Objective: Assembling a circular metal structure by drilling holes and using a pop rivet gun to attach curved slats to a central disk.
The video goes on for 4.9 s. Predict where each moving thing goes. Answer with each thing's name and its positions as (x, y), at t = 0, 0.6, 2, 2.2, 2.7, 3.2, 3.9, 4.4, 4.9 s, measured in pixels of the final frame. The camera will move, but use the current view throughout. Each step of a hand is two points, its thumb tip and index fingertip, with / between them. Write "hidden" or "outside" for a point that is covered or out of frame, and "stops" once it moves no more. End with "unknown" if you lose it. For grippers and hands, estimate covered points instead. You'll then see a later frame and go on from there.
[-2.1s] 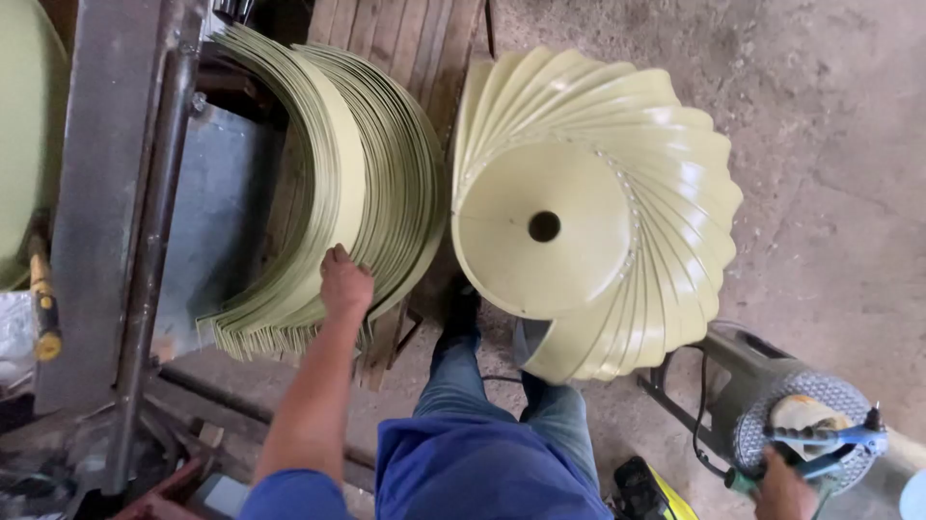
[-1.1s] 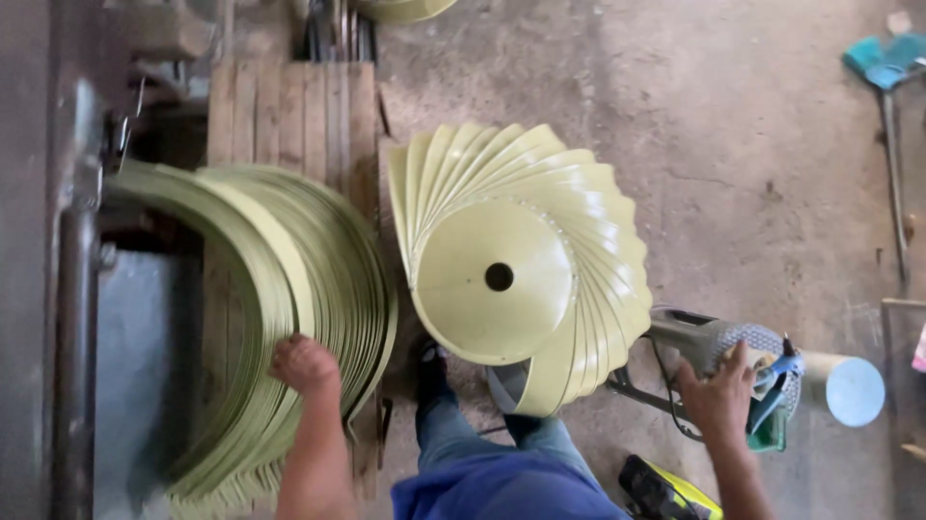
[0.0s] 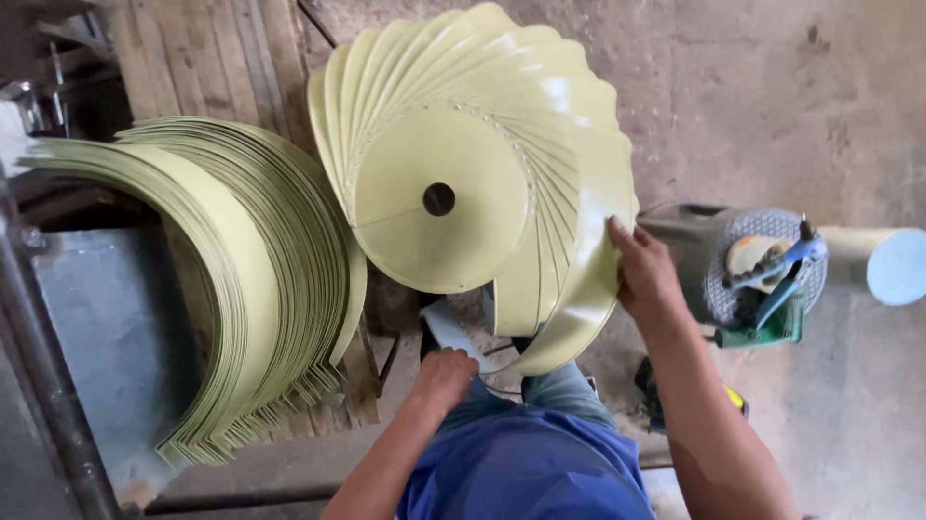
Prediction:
curved pale green metal slat: (596, 267) (582, 304) (520, 280) (519, 276) (517, 276) (515, 274) (515, 275) (510, 284) (505, 287)
left hand: (465, 373)/(466, 376) (476, 243)/(490, 246) (465, 238)/(472, 245) (466, 237)/(471, 244) (469, 239)/(471, 248) (468, 241)/(468, 249) (467, 238)/(474, 250) (463, 243)/(474, 255) (474, 252)/(473, 251)
right hand: (620, 219)/(607, 226) (600, 298)/(571, 314) (531, 255)/(558, 215) (531, 248)/(557, 208) (529, 247)/(554, 207) (527, 245)/(551, 204) (526, 246)/(551, 208) (522, 269)/(547, 236) (521, 269)/(545, 238)

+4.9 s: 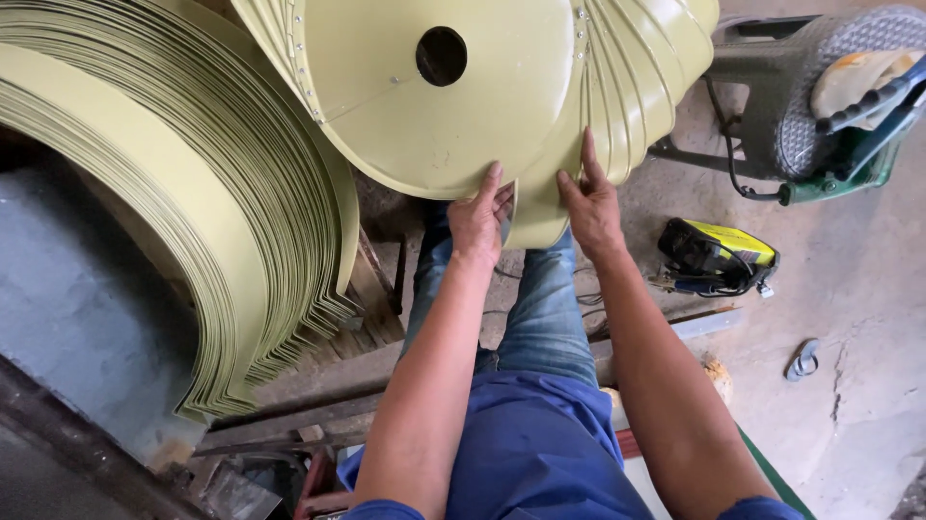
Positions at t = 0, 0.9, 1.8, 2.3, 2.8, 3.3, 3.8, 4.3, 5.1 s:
curved pale green metal slat: (541, 207) (549, 213) (536, 206) (542, 209) (546, 208) (548, 209) (550, 202) (548, 199) (606, 258)
right hand: (561, 178)/(592, 130) (567, 179)/(596, 129) (557, 174)/(584, 124) (562, 173)/(590, 125) (563, 171)/(594, 122) (563, 168)/(594, 120) (595, 177)/(626, 144) (581, 191)/(620, 168) (609, 279)/(605, 270)

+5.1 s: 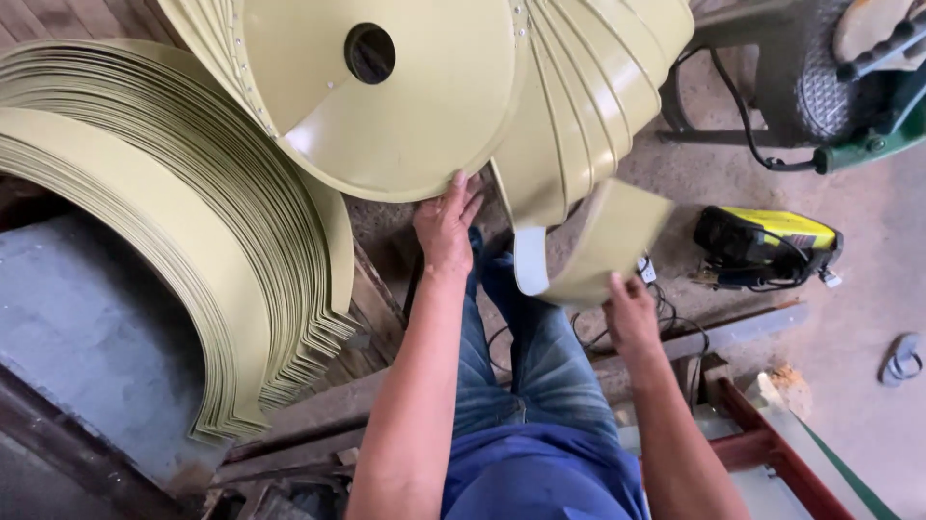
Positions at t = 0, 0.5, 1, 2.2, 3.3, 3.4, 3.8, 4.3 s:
curved pale green metal slat: (600, 253) (573, 268) (558, 272) (542, 252) (568, 215) (556, 215) (574, 208) (563, 189)
left hand: (458, 177)/(460, 166) (467, 170)/(478, 163) (465, 171)/(481, 168) (469, 175)/(484, 171) (430, 181)/(449, 178) (430, 178)/(444, 174) (433, 174)/(450, 171) (434, 172)/(451, 169)
right hand: (605, 274)/(603, 266) (622, 242)/(615, 231) (588, 251)/(587, 233) (575, 230)/(585, 196) (600, 199)/(588, 208) (593, 198)/(585, 208) (607, 192)/(604, 206) (587, 189)/(583, 204)

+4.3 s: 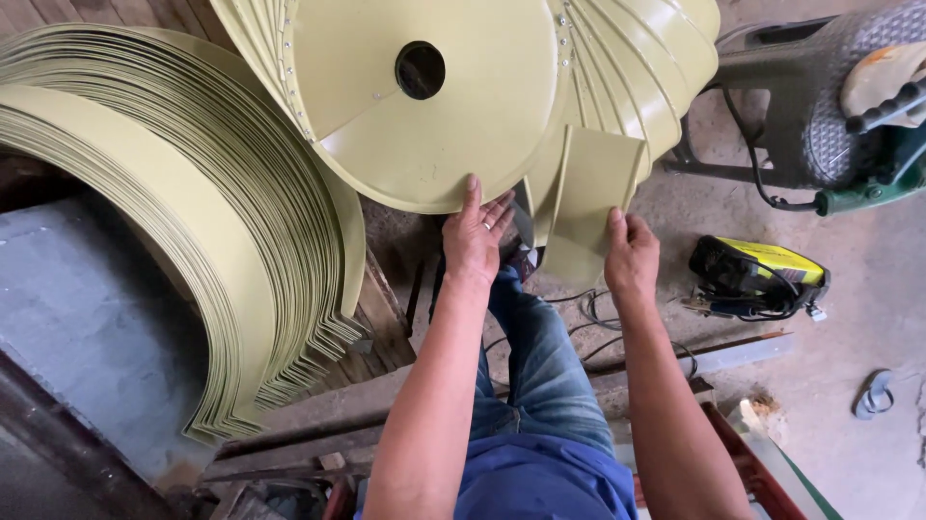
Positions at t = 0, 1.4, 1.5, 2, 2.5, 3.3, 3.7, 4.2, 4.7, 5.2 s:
curved pale green metal slat: (590, 209) (550, 221) (550, 220) (541, 222) stops
right hand: (615, 212)/(608, 226) (566, 175)/(592, 125) (566, 176)/(589, 129) (561, 169)/(588, 122) (557, 158)/(581, 112) (558, 170)/(581, 124) (557, 162)/(581, 118) (555, 162)/(577, 117) stops

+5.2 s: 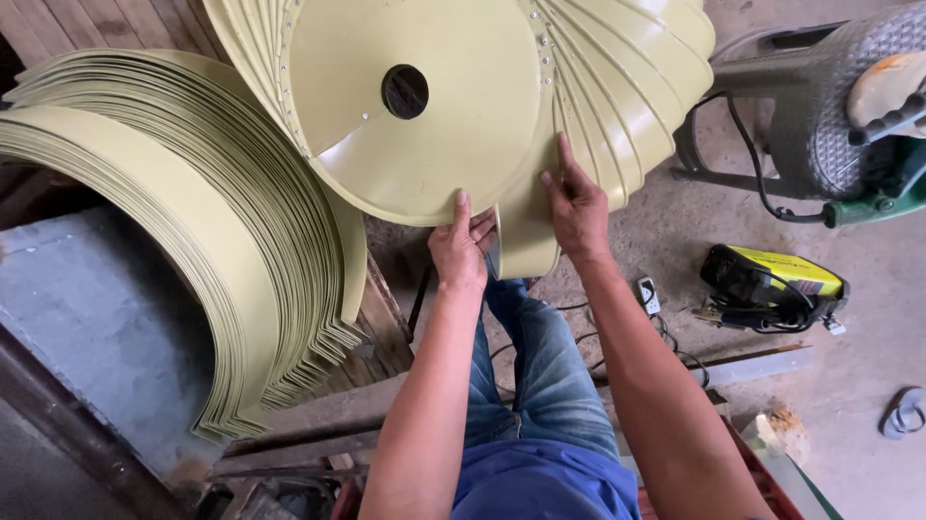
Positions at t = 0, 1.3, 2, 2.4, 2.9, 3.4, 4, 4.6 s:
curved pale green metal slat: (527, 231) (531, 226) (533, 227) (531, 229) (533, 232) (532, 230) (530, 215) (556, 189)
left hand: (461, 195)/(473, 199) (462, 194)/(476, 197) (465, 197)/(482, 201) (466, 196)/(478, 198) (467, 197)/(482, 197) (466, 197)/(480, 198) (464, 196)/(479, 197) (555, 137)/(530, 31)
right hand: (541, 178)/(564, 135) (569, 203)/(600, 166) (583, 218)/(607, 192) (582, 219)/(593, 207) (584, 218)/(592, 208) (583, 215)/(603, 194) (642, 251)/(652, 243) (835, 198)/(832, 205)

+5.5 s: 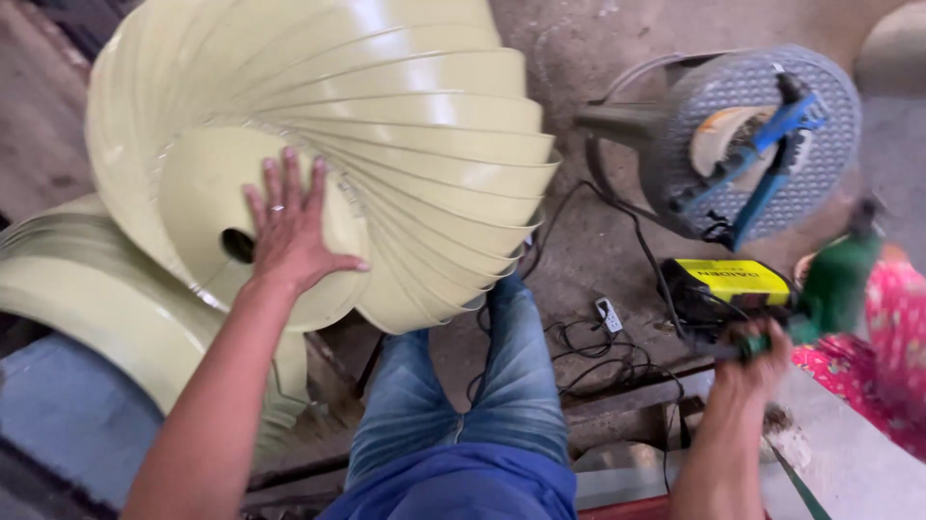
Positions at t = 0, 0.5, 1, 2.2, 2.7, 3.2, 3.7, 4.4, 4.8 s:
green electric drill: (832, 286) (692, 354) (475, 312) (422, 284) (417, 286) (414, 288) (411, 293) stops
left hand: (368, 270)/(316, 155) (391, 263)/(341, 151) (378, 266)/(328, 154) (372, 260)/(329, 152) (376, 258)/(332, 152) stops
right hand: (776, 324)/(774, 325) (690, 411)/(699, 345) (383, 372)/(414, 316) (308, 320)/(350, 276) (308, 328)/(349, 276) (308, 327)/(348, 271) (308, 340)/(345, 274) (306, 336)/(344, 275) (308, 344)/(345, 274)

